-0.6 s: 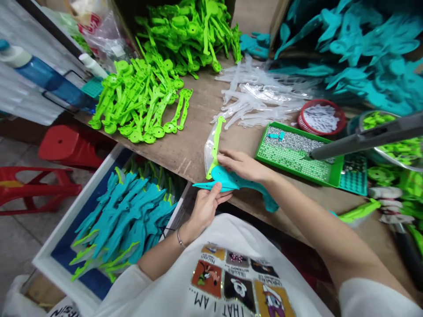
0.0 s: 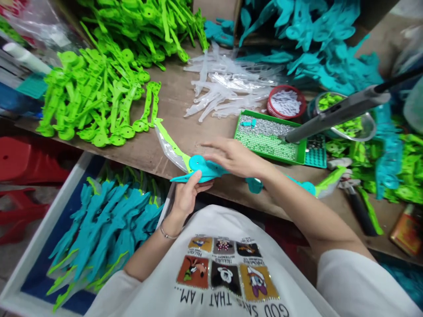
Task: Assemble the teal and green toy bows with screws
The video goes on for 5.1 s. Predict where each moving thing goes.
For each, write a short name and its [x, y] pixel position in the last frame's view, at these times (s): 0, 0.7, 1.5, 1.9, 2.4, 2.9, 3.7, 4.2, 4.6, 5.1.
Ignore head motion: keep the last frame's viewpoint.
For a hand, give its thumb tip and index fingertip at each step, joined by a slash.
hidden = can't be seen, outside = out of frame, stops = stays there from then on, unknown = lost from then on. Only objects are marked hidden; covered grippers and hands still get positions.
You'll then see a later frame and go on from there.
teal and green toy bow: [252, 182] [262, 163] [258, 161] [248, 170] [246, 165] [262, 173] [241, 168] [244, 164] stops
left hand: [203, 171]/[206, 171] [192, 145]/[203, 160] [206, 148]/[206, 146] [213, 166]/[215, 151] [205, 153]/[206, 144] [264, 177]/[269, 165] [300, 198]/[307, 184] [305, 194]/[299, 188] [331, 202]/[317, 198] [332, 205]/[318, 198]
right hand: [207, 156]/[201, 148] [311, 187]/[315, 180] [305, 190]/[313, 181] [285, 201]/[289, 202] [287, 193]/[307, 179] [277, 184]/[276, 172] [310, 202]/[323, 189] [322, 201]/[332, 192] [331, 201]/[338, 201] [350, 206]/[357, 206]

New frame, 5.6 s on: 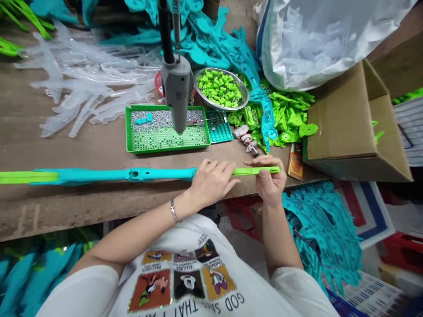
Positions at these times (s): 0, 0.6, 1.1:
teal and green toy bow: [135, 174] [165, 170] [184, 172]
left hand: [237, 179]/[233, 166] [132, 180]/[124, 143] [104, 187]/[100, 166]
right hand: [263, 170]/[262, 164] [275, 158]/[280, 156] unknown

